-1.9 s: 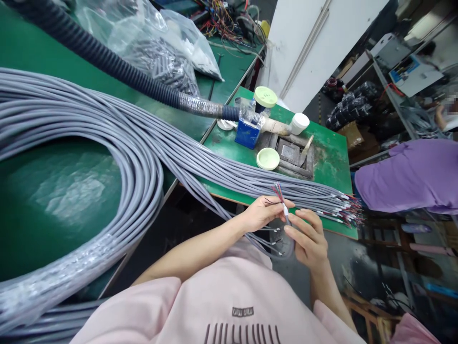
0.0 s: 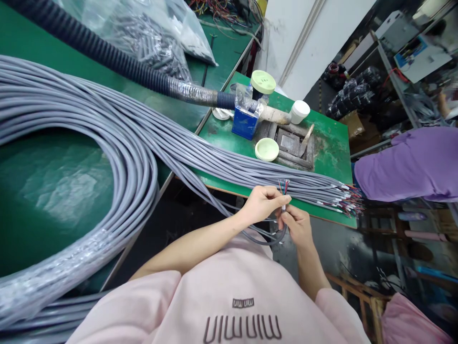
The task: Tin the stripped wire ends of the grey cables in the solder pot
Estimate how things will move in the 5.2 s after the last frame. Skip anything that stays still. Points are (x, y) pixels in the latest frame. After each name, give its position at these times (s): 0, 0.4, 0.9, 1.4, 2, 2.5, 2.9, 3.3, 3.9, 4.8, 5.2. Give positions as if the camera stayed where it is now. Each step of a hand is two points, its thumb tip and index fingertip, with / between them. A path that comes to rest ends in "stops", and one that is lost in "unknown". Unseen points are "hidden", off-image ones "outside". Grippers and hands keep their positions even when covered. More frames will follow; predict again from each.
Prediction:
grey cable with stripped wire ends: hidden hidden hidden hidden (284, 216) (349, 223) (302, 218) (295, 214) (291, 211) (285, 208) (298, 219)
left hand: (293, 197)/(284, 208) (292, 198)/(283, 209) (294, 207)/(290, 215) (280, 206)/(281, 197) (284, 206)/(282, 202) (303, 221)/(302, 205) (295, 211)/(297, 205) (296, 193)/(290, 191) (293, 200)/(294, 196) (289, 190)/(287, 182) (296, 212)/(302, 212)
right hand: (281, 213)/(278, 221) (281, 213)/(279, 224) (285, 219)/(281, 228) (285, 249)/(284, 256) (284, 217)/(278, 215) (350, 218)/(339, 208) (298, 220)/(287, 225) (290, 217)/(279, 224) (285, 211)/(280, 223) (279, 211)/(273, 212) (303, 207)/(289, 213)

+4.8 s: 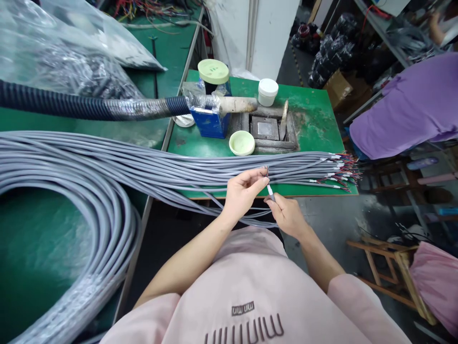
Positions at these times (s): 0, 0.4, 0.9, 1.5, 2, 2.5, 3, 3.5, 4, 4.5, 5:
grey cable with stripped wire ends: (273, 198) (285, 206) (283, 202) (286, 175) (275, 161) (274, 158) (288, 145) (288, 145) (288, 145) (287, 151) (268, 189)
left hand: (269, 178)/(267, 171) (281, 200)/(285, 198) (279, 187)/(274, 190) (246, 169)/(247, 171) (251, 172)/(252, 172) (250, 172)/(253, 172) (251, 172)/(252, 172) (252, 173)/(253, 173) (252, 173)/(253, 173) (251, 173)/(253, 172) (256, 177)/(255, 167)
right hand: (268, 202)/(264, 204) (287, 192)/(277, 201) (280, 189)/(277, 187) (269, 145)/(274, 153) (242, 140)/(249, 144) (243, 138)/(249, 142) (273, 123)/(277, 129) (273, 125)/(276, 129) (273, 126)/(276, 129) (271, 127)/(278, 135) (253, 167)/(257, 177)

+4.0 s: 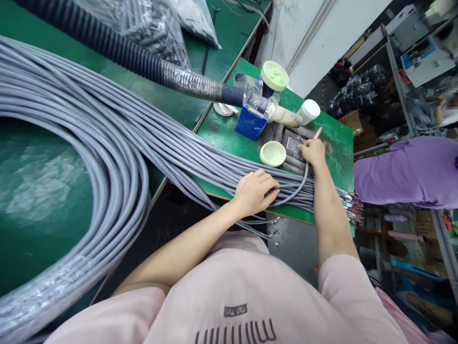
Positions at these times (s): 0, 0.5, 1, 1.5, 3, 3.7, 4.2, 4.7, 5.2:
grey cable with stripped wire ends: (307, 169) (314, 179) (299, 217) (301, 213) (286, 217) (324, 166) (302, 152) (301, 151) (317, 143)
left hand: (278, 190)/(277, 190) (277, 190)/(277, 189) (292, 203)/(292, 191) (295, 211)/(299, 208) (290, 204)/(290, 202) (249, 160)/(249, 157) (251, 161)/(251, 160) (250, 160)/(251, 160) (247, 159)/(248, 156)
right hand: (300, 146)/(301, 150) (308, 153)/(310, 161) (293, 192)/(291, 201) (298, 207)/(296, 191) (293, 219)/(289, 212) (314, 156)/(304, 152) (287, 143)/(282, 146) (287, 143)/(284, 145) (319, 128)/(314, 134)

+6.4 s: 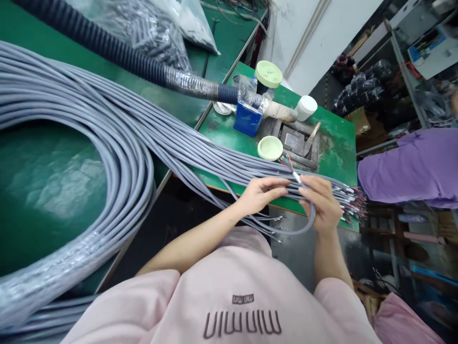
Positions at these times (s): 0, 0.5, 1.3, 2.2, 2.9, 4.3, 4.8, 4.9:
grey cable with stripped wire ends: (308, 194) (297, 220) (295, 221) (302, 237) hidden hidden hidden hidden
grey cable with stripped wire ends: hidden hidden hidden hidden (276, 223) (289, 219) stops
left hand: (287, 191)/(290, 184) (294, 206)/(296, 202) (289, 202)/(287, 207) (301, 220)/(298, 229) (288, 198)/(287, 197) (293, 198)/(286, 197) (290, 191)/(286, 196) (290, 192)/(286, 196)
right hand: (300, 202)/(300, 191) (291, 229)/(291, 222) (288, 230)/(288, 224) (300, 248)/(294, 240) (282, 225)/(273, 217) (287, 218)/(277, 219) stops

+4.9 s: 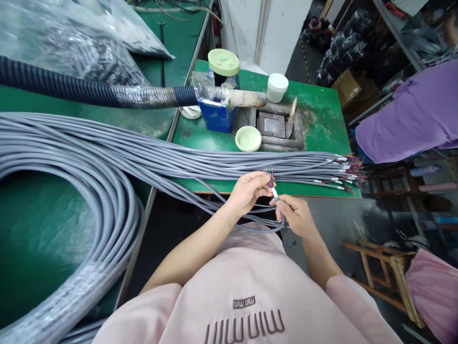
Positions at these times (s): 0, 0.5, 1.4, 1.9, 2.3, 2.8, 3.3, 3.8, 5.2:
grey cable with stripped wire ends: (278, 203) (278, 203) (279, 199) (279, 198) (277, 200) (275, 200) (277, 198) (276, 197) (280, 191)
right hand: (278, 202)/(269, 205) (277, 201)/(268, 204) (279, 199)/(270, 201) (278, 198)/(270, 200) (276, 199)/(267, 202) (275, 199)/(266, 202) (276, 197)/(268, 201) (276, 198)/(267, 200) (277, 189)/(271, 172)

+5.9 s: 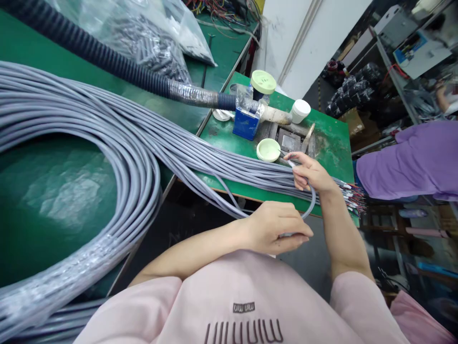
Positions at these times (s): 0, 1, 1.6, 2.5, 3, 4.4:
grey cable with stripped wire ends: (304, 179) (295, 156) (318, 147) (315, 149) (304, 188) (296, 218)
left hand: (307, 239)/(313, 239) (300, 223)/(302, 224) (295, 213)/(299, 214) (300, 241)/(308, 241) unknown
right hand: (291, 170)/(285, 159) (278, 158)/(270, 156) (303, 146)/(297, 144) (299, 148)/(296, 146) (297, 179)/(286, 169) (299, 191)/(296, 196)

